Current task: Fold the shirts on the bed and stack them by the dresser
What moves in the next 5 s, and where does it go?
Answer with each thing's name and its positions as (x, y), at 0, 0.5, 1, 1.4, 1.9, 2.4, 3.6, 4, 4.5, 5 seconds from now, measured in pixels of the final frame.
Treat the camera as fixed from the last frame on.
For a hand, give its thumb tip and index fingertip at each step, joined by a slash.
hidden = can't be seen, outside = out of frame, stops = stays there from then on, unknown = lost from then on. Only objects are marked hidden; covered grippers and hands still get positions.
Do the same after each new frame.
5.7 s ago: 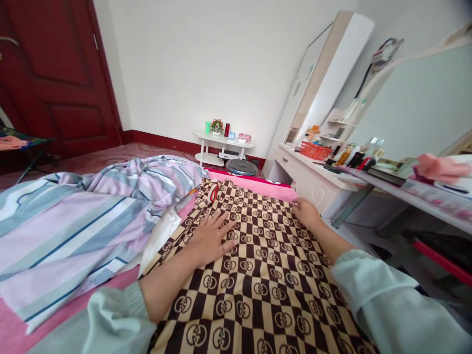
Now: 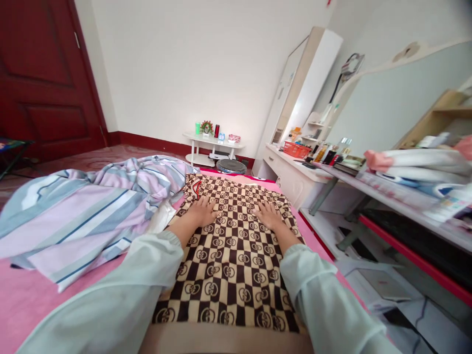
brown checkered shirt with red trim: (232, 251) (230, 254) (227, 262) (230, 264) (230, 256) (229, 255) (235, 262) (236, 253) (231, 256) (235, 252)
left hand: (219, 212)/(214, 201) (207, 226)/(205, 214) (214, 226)/(218, 215) (229, 247)/(224, 255) (214, 235)/(212, 219) (205, 225)/(203, 209) (211, 233)/(212, 218) stops

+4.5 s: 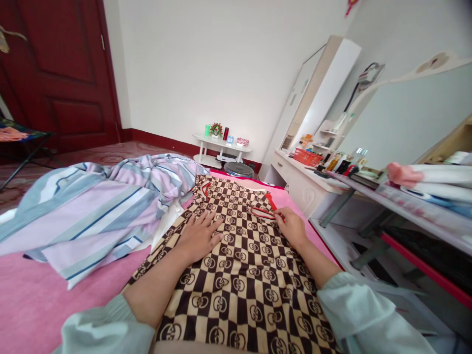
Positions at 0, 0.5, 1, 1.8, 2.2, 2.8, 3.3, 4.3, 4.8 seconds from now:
brown checkered shirt with red trim: (240, 264) (242, 259) (243, 260) (247, 272) (250, 281) (251, 290) (250, 287) (247, 238) (239, 248)
right hand: (275, 216)/(273, 214) (289, 210)/(290, 211) (279, 218)/(282, 209) (292, 269)/(286, 257) outside outside unknown

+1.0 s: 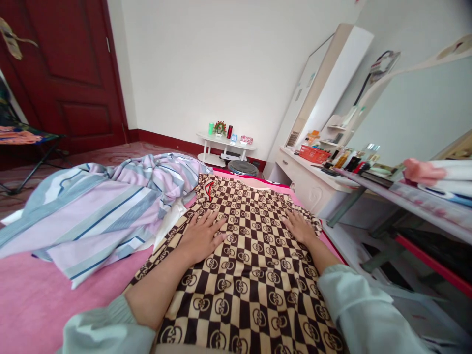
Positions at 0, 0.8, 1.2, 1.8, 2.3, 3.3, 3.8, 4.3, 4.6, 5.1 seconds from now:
brown checkered shirt with red trim: (247, 261) (250, 274) (252, 284) (253, 294) (253, 291) (250, 240) (241, 251) (261, 250) (264, 255) (264, 248)
right hand: (284, 218)/(287, 209) (298, 272)/(291, 259) outside outside unknown

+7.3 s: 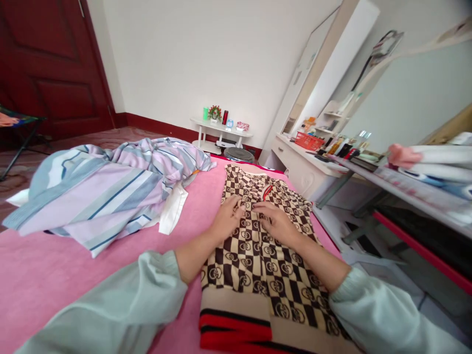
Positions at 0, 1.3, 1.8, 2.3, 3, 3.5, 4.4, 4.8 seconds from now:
brown checkered shirt with red trim: (262, 251) (280, 253) (276, 240) (263, 246) (269, 257) (263, 242) (258, 239) (247, 242)
left hand: (244, 208)/(245, 198) (268, 242)/(268, 223) (267, 240)/(264, 220) (258, 233)/(258, 215) (256, 234)/(260, 224) (268, 197)/(261, 191) (259, 174)/(257, 175) (250, 185)/(249, 188)
right hand: (263, 219)/(252, 212) (303, 223)/(300, 219) unknown

